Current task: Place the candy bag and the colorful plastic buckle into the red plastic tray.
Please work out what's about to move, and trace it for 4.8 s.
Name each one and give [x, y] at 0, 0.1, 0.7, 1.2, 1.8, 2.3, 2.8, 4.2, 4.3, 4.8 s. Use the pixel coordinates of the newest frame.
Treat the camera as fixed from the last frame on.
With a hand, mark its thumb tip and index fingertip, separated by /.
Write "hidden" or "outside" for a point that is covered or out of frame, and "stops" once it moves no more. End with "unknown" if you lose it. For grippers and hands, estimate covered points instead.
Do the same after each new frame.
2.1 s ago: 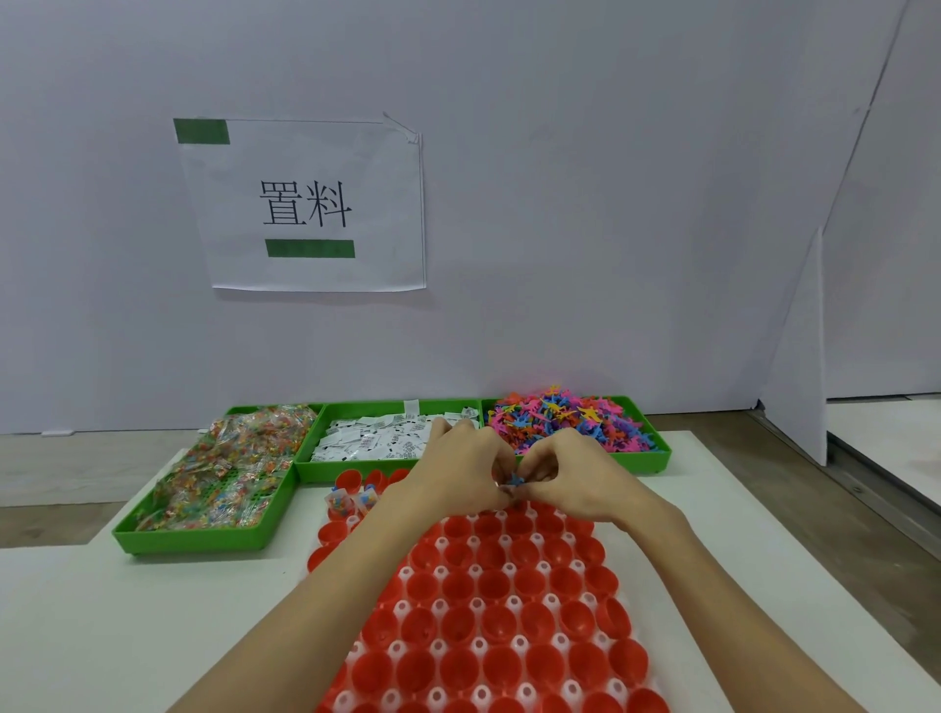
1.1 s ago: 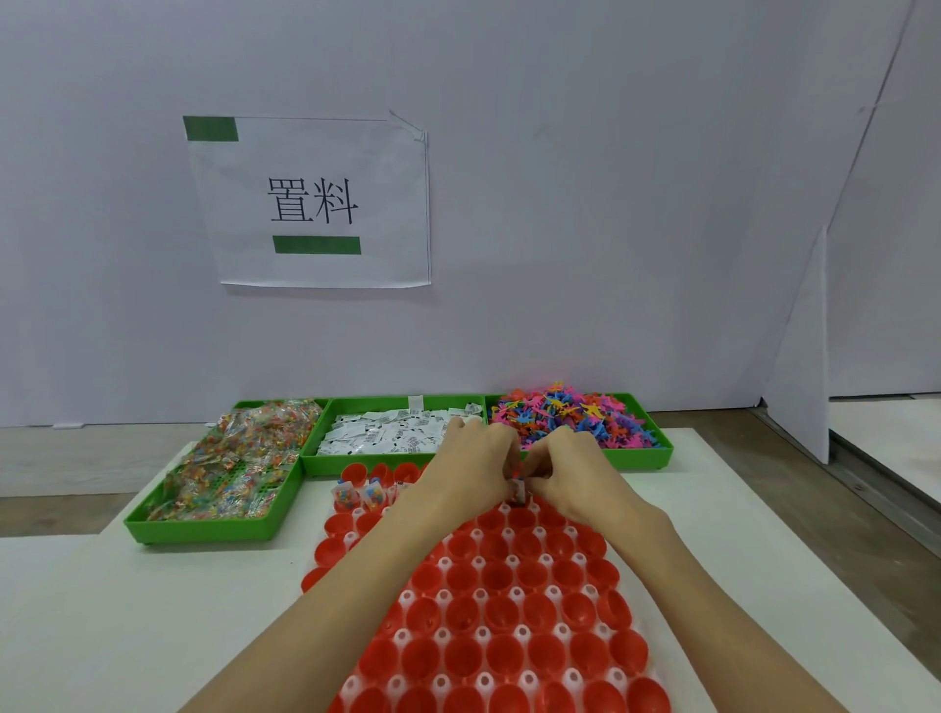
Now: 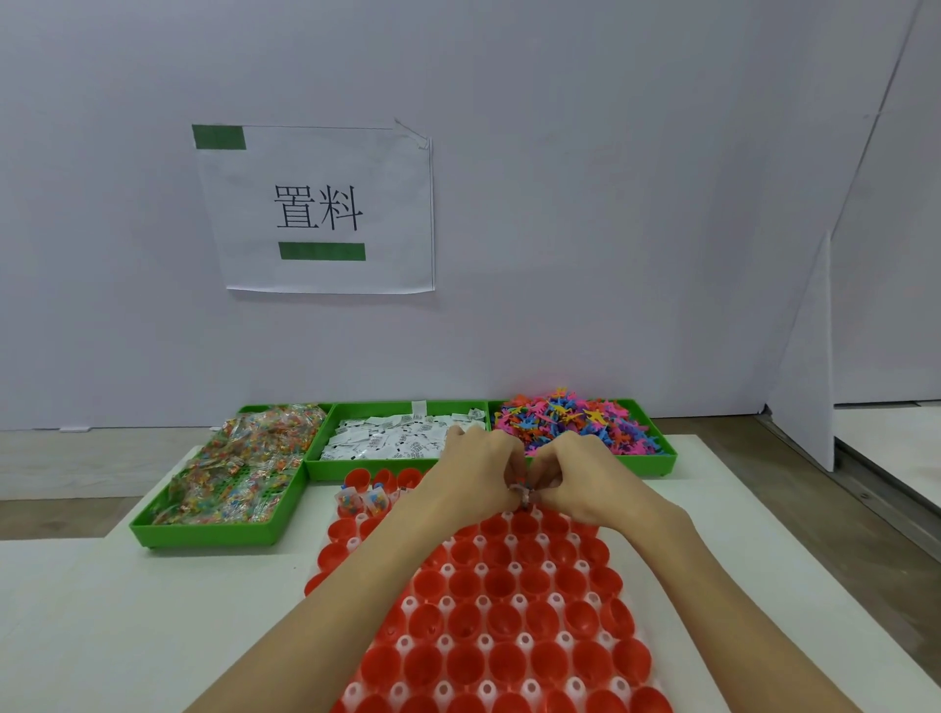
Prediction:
clear candy bag with yellow candy: hidden hidden hidden [251, 465] [332, 497] [328, 502] [329, 500] [414, 548] [418, 552] [408, 555]
small white packet: hidden hidden hidden hidden hidden hidden [424, 434] [431, 554] [431, 558] [416, 563]
left hand: [518, 484]/[521, 468] [526, 486]/[519, 469] [249, 487]/[277, 485] [254, 464]/[255, 479] [322, 502]/[323, 502] [329, 520]/[316, 517] [325, 513]/[326, 489] [410, 566]/[403, 562] [416, 568]/[405, 565] [409, 575]/[405, 555]
right hand: [540, 492]/[524, 485] [540, 484]/[526, 476] [501, 462]/[493, 470] [502, 458]/[493, 474] [439, 432]/[427, 436] [414, 452]/[418, 450] [416, 449]/[421, 439] [437, 547]/[412, 533] [435, 548]/[407, 538] [420, 560]/[402, 548]

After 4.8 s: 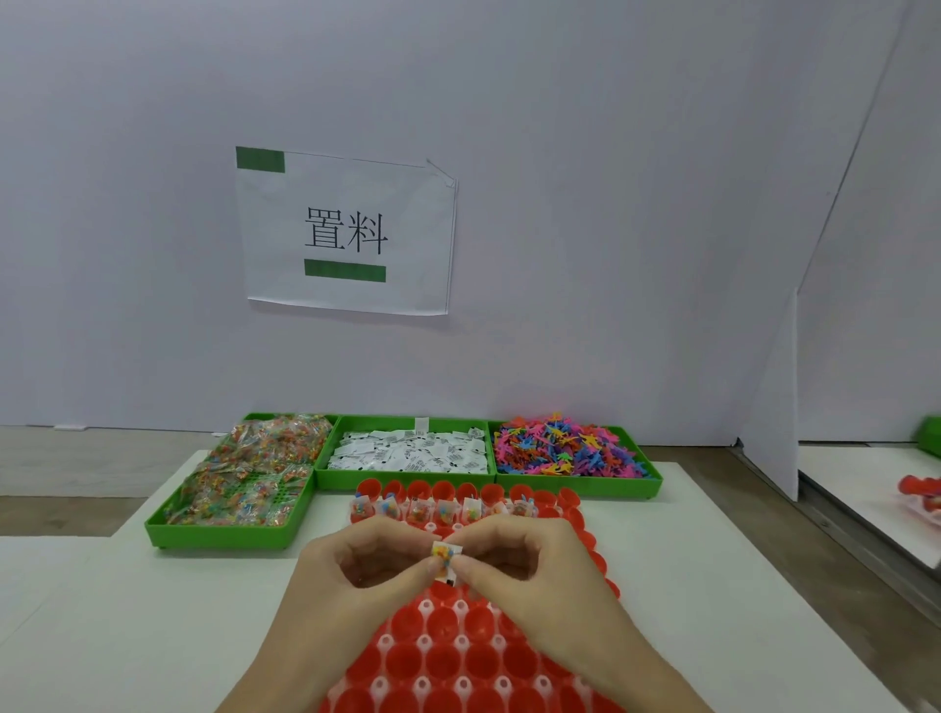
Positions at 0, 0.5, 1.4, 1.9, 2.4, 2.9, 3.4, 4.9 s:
clear candy bag with yellow candy: [443, 554] [388, 524] [405, 532] [463, 581] [503, 543] [555, 500] [545, 501] [557, 512]
small white packet: [450, 562] [398, 531] [411, 539] [470, 588] [509, 545] hidden hidden hidden
blue plastic buckle: hidden hidden [529, 430] [461, 562] hidden hidden hidden hidden
left hand: [444, 572]/[440, 554] [392, 537]/[385, 531] [408, 544]/[403, 519] [468, 592]/[461, 569] [508, 558]/[495, 545] [557, 502]/[552, 497] [548, 500]/[545, 495] [562, 507]/[556, 498]
right hand: [453, 559]/[438, 547] [539, 434]/[533, 432] [532, 429]/[534, 431] [462, 578]/[463, 572] [508, 555]/[510, 547] [558, 502]/[561, 499] [548, 499]/[553, 494] [570, 487]/[560, 485]

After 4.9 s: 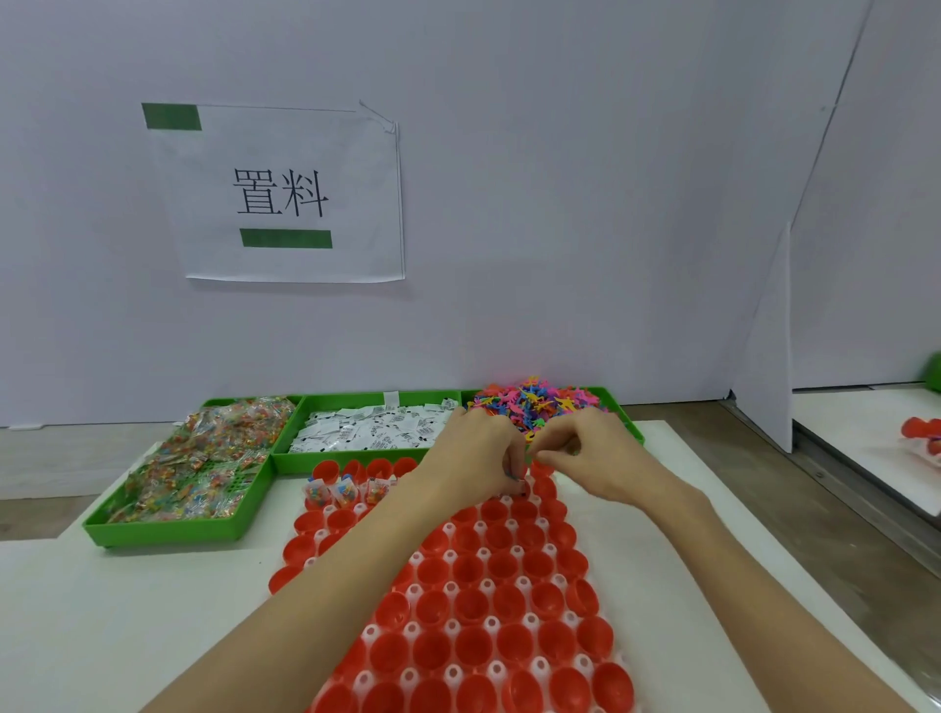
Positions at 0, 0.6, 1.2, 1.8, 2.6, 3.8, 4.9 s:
clear candy bag with reddish candy: hidden hidden hidden hidden hidden [220, 440] [454, 471]
left hand: [529, 477]/[522, 468] [521, 474]/[522, 469] [521, 467]/[526, 471] [450, 411]/[449, 417] [206, 474]/[224, 479] [221, 435]/[220, 436] [450, 474]/[448, 456]
right hand: [537, 456]/[526, 454] [544, 477]/[535, 467] [543, 467]/[534, 462] [537, 443]/[527, 423] [456, 455]/[442, 454] [383, 445]/[394, 435] [485, 478]/[492, 480]

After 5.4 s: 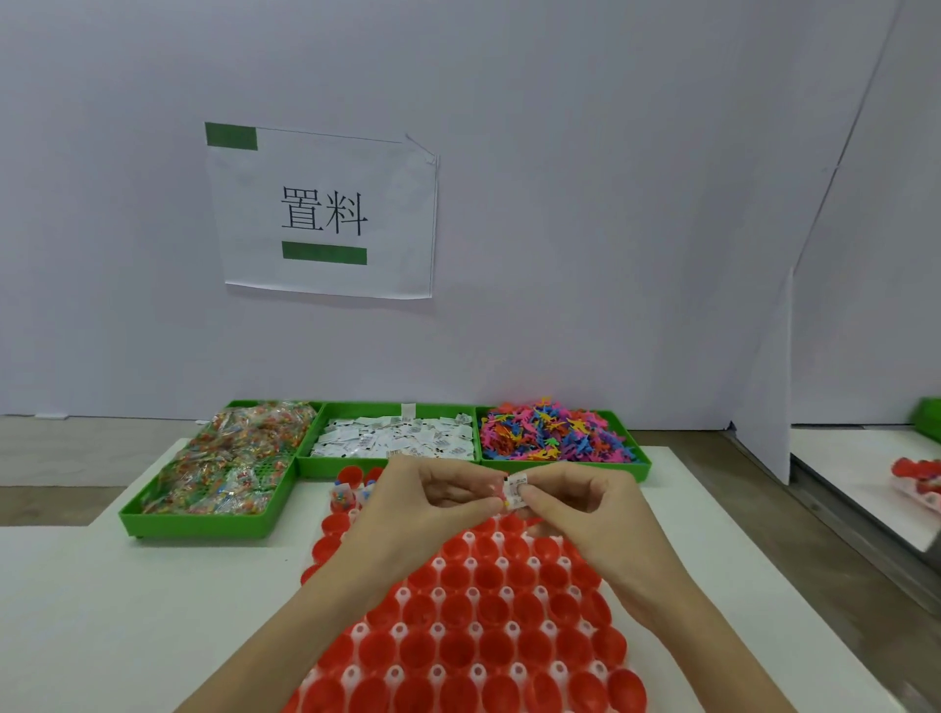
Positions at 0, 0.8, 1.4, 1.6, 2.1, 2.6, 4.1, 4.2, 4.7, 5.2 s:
clear candy bag with reddish candy: [503, 490] [488, 509] [438, 478] [439, 478] [452, 491] [471, 482] [563, 497] stops
small white packet: [516, 491] [492, 517] [445, 481] [446, 482] [457, 494] [477, 486] [561, 496] [560, 496] hidden hidden
pink plastic buckle: hidden hidden hidden hidden [536, 438] [503, 456] hidden hidden hidden hidden
left hand: [507, 504]/[508, 475] [491, 507]/[489, 494] [442, 481]/[434, 476] [444, 482]/[434, 475] [456, 492]/[448, 485] [475, 487]/[469, 478] [552, 493]/[554, 489] [555, 492]/[558, 491] [554, 488]/[559, 487] [559, 487]/[561, 482]
right hand: [522, 489]/[514, 483] [497, 507]/[493, 497] [527, 430]/[533, 438] [546, 425]/[544, 432] [542, 440]/[541, 445] [507, 465]/[504, 452] [555, 499]/[560, 489] [553, 501]/[559, 490] [563, 497]/[558, 485] [563, 495]/[558, 487]

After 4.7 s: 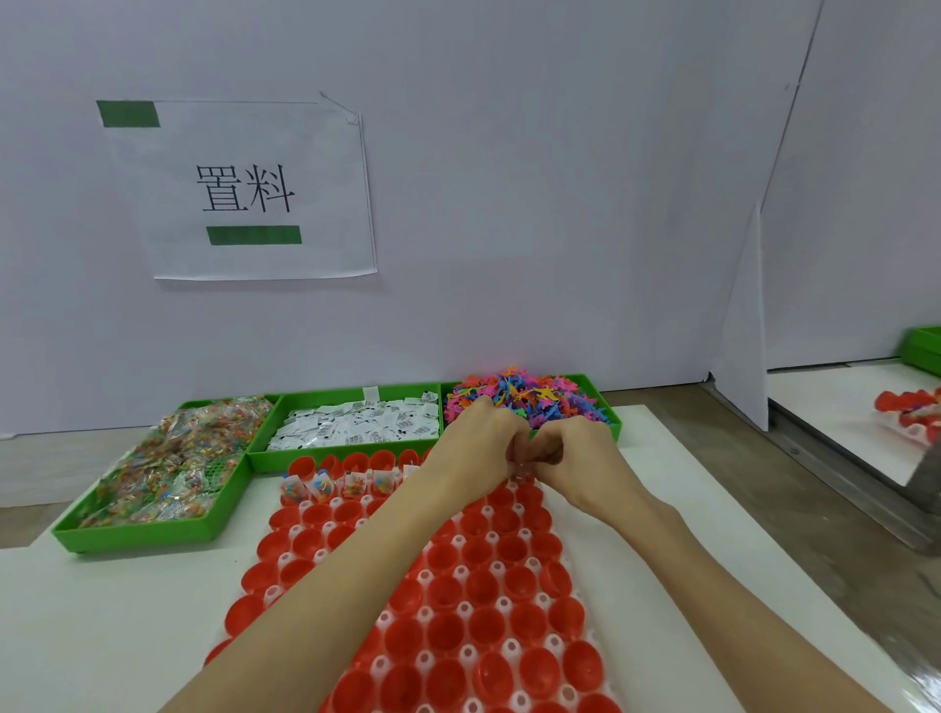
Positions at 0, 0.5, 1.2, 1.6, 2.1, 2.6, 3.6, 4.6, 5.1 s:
clear candy bag with multicolored candy: hidden hidden hidden [200, 483] [241, 475] [254, 480] [294, 497] [344, 558] [283, 501]
small white packet: hidden hidden hidden hidden hidden hidden [394, 464] [341, 541] [281, 492]
left hand: [514, 458]/[520, 457] [517, 457]/[520, 452] [185, 487]/[221, 462] [193, 480]/[210, 479] [239, 484]/[236, 472] [247, 489]/[245, 461] [285, 505]/[280, 469] [345, 561]/[343, 535] [284, 519]/[274, 506]
right hand: [525, 467]/[519, 456] [523, 466]/[518, 457] [513, 430]/[494, 433] [452, 421]/[432, 425] [448, 437]/[431, 445] [353, 421]/[344, 416] [406, 458]/[387, 441] [349, 549]/[341, 543] [494, 414]/[487, 408]

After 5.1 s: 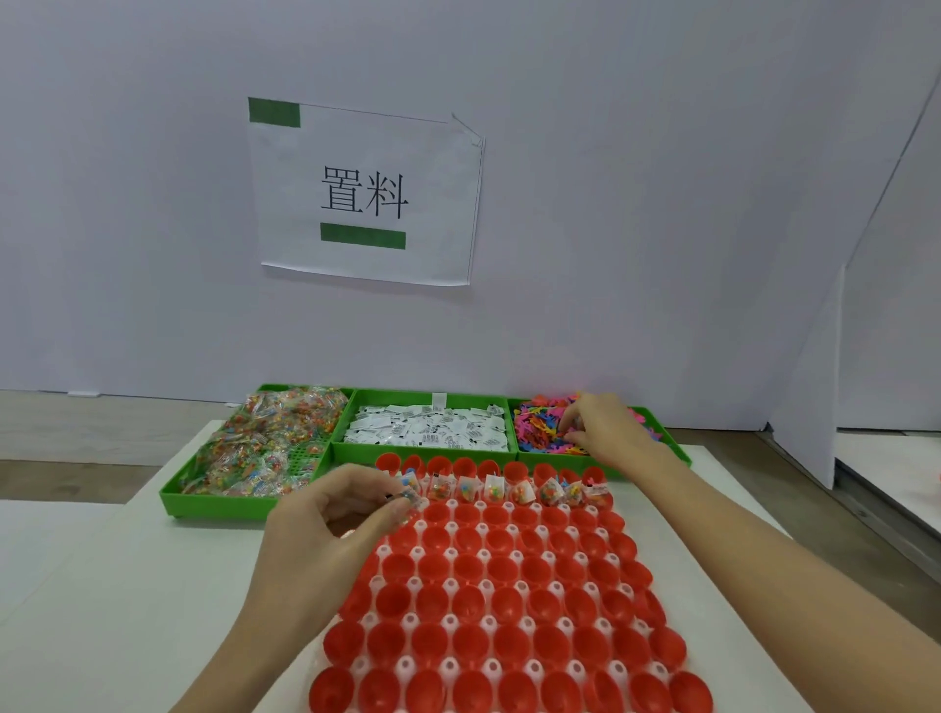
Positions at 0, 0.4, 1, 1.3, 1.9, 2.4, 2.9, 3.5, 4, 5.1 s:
clear candy bag with multicolored candy: [410, 494] [404, 491] [463, 533] [473, 549] [368, 482] [376, 519] [373, 527] [372, 533] [375, 532] [363, 530]
small white packet: [409, 485] [404, 484] [470, 537] [476, 547] [363, 481] [371, 520] hidden hidden hidden hidden
left hand: [410, 512]/[403, 498] [397, 507]/[393, 495] [458, 543]/[455, 520] [471, 553]/[469, 537] [351, 491]/[352, 479] [364, 526]/[356, 522] [354, 538]/[355, 535] [369, 536]/[373, 533] [369, 533]/[365, 533] [259, 456]/[283, 446]
right hand: [569, 436]/[562, 429] [572, 417]/[567, 417] [513, 509]/[503, 518] [480, 534]/[474, 540] [369, 482]/[368, 464] [374, 521]/[367, 509] [378, 534]/[369, 520] [377, 525]/[371, 514] [401, 494]/[377, 479] [634, 479]/[612, 477]

